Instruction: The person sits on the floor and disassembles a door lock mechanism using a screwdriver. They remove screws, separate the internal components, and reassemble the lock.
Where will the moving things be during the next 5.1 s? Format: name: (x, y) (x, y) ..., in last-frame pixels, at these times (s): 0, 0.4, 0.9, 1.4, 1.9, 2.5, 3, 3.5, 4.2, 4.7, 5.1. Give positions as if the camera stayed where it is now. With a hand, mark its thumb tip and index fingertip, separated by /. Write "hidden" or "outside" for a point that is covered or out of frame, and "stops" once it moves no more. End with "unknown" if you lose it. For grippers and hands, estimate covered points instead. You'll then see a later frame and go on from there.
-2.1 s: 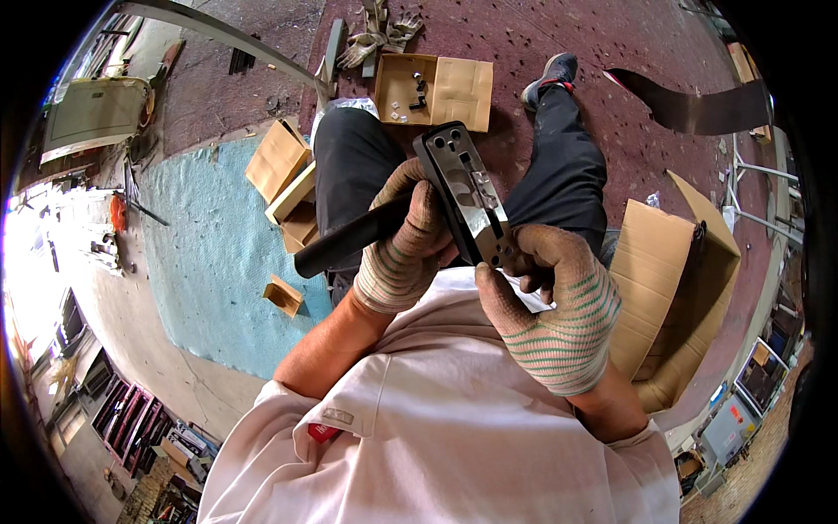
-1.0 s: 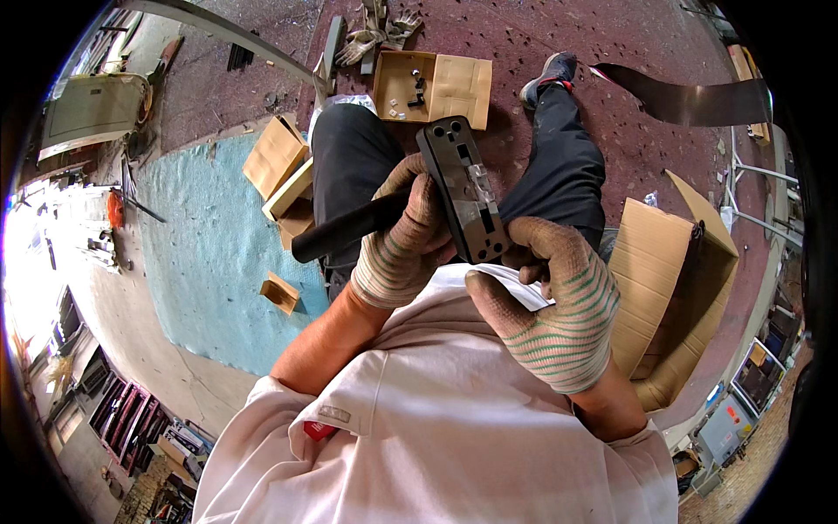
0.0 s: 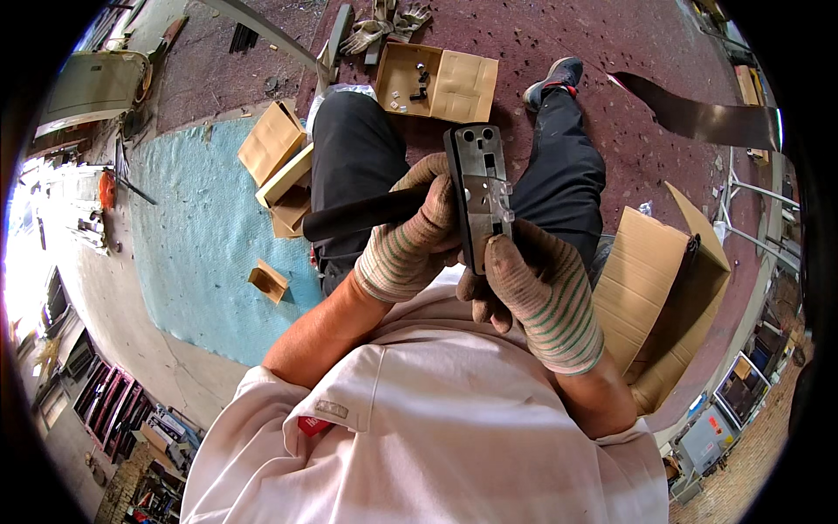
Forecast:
black door handle with metal lock plate: (475, 199) (476, 201) (489, 205) (523, 202) (489, 241) (481, 245) (478, 235) (488, 253) (514, 234) (501, 228) (511, 238)
left hand: (440, 187)/(476, 176) (437, 193)/(471, 177) (457, 199)/(483, 186) (493, 219)/(493, 211) (486, 220)/(475, 181) (477, 221)/(463, 194) (471, 194)/(468, 199) (485, 234)/(467, 219) (500, 219)/(474, 212) (492, 255)/(480, 235) (484, 267)/(465, 230)
right hand: (489, 246)/(468, 249) (486, 235)/(472, 245) (485, 246)/(482, 235) (509, 240)/(512, 235) (479, 280)/(501, 266) (478, 286)/(491, 274) (480, 265)/(489, 266) (489, 274)/(492, 267) (520, 255)/(508, 241) (551, 235)/(525, 214) (556, 237)/(539, 208)

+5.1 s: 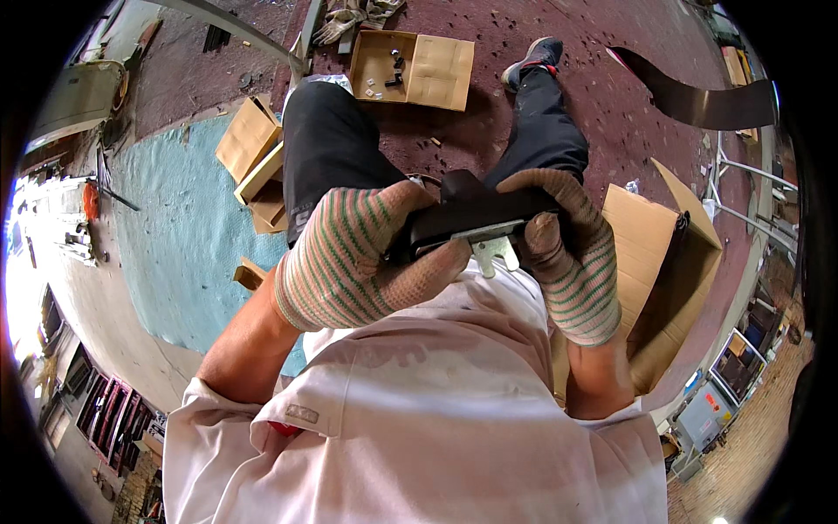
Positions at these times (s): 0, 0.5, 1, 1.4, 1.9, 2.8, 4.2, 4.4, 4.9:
black door handle with metal lock plate: (479, 220) (485, 237) (477, 220) (475, 207) (475, 209) (476, 200) (461, 176) stops
left hand: (452, 253)/(430, 214) (444, 287)/(432, 224) (450, 261)/(436, 218) (458, 251)/(433, 208) (462, 251)/(436, 218) (456, 245)/(430, 209) (420, 180)/(431, 178) (423, 187)/(425, 136) (449, 219)/(421, 148)
right hand: (528, 216)/(510, 187) (529, 248)/(527, 193) (541, 206)/(531, 167) (482, 247)/(488, 235) (486, 235)/(478, 250) (482, 229)/(484, 239) (472, 212)/(453, 242) stops

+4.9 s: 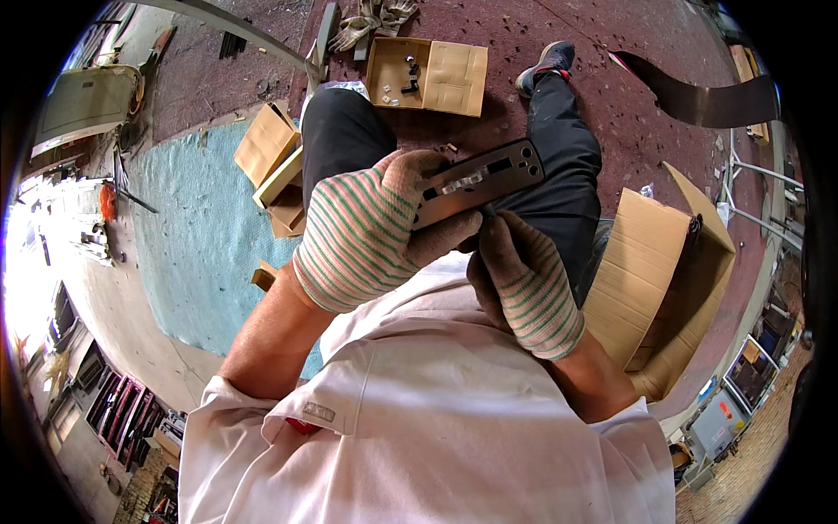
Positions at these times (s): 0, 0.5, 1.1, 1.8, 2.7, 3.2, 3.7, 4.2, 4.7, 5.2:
black door handle with metal lock plate: (474, 183) (483, 177) (492, 169) (472, 181) (471, 238) (469, 226) (465, 192) (462, 169) stops
left hand: (464, 223)/(437, 154) (478, 214)/(445, 158) (492, 210)/(454, 149) (463, 221)/(453, 161) (443, 267)/(448, 204) (455, 257)/(450, 200) (463, 225)/(444, 166) (463, 204)/(425, 150) (462, 198)/(430, 149) (461, 197)/(434, 143)
right hand: (488, 220)/(471, 241) (490, 216)/(473, 253) (501, 211)/(471, 234) (492, 213)/(466, 250) (500, 254)/(501, 292) (501, 248)/(503, 286) (489, 225)/(482, 268) (477, 211)/(462, 251) (478, 210)/(460, 250) (483, 209)/(455, 248)

